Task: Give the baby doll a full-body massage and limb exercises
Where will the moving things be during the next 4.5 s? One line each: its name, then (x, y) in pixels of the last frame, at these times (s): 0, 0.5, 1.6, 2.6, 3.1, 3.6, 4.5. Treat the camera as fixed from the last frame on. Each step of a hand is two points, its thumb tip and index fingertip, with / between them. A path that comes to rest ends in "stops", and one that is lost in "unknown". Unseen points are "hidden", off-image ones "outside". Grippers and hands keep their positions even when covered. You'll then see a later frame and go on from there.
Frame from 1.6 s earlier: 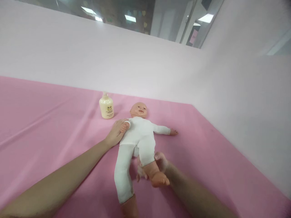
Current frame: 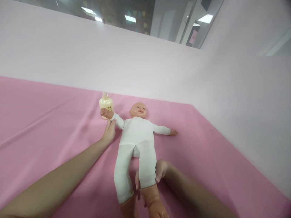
left hand: (115, 119)/(115, 114) (121, 123)/(122, 118) (127, 135)/(133, 125) (126, 128)/(128, 122) (124, 125)/(125, 121) (128, 130)/(130, 123) (129, 133)/(133, 124)
right hand: (156, 181)/(140, 184) (157, 166)/(139, 176) (152, 148)/(140, 155) (154, 161)/(138, 169) (150, 166)/(136, 173) (150, 153)/(138, 161) (149, 153)/(139, 159)

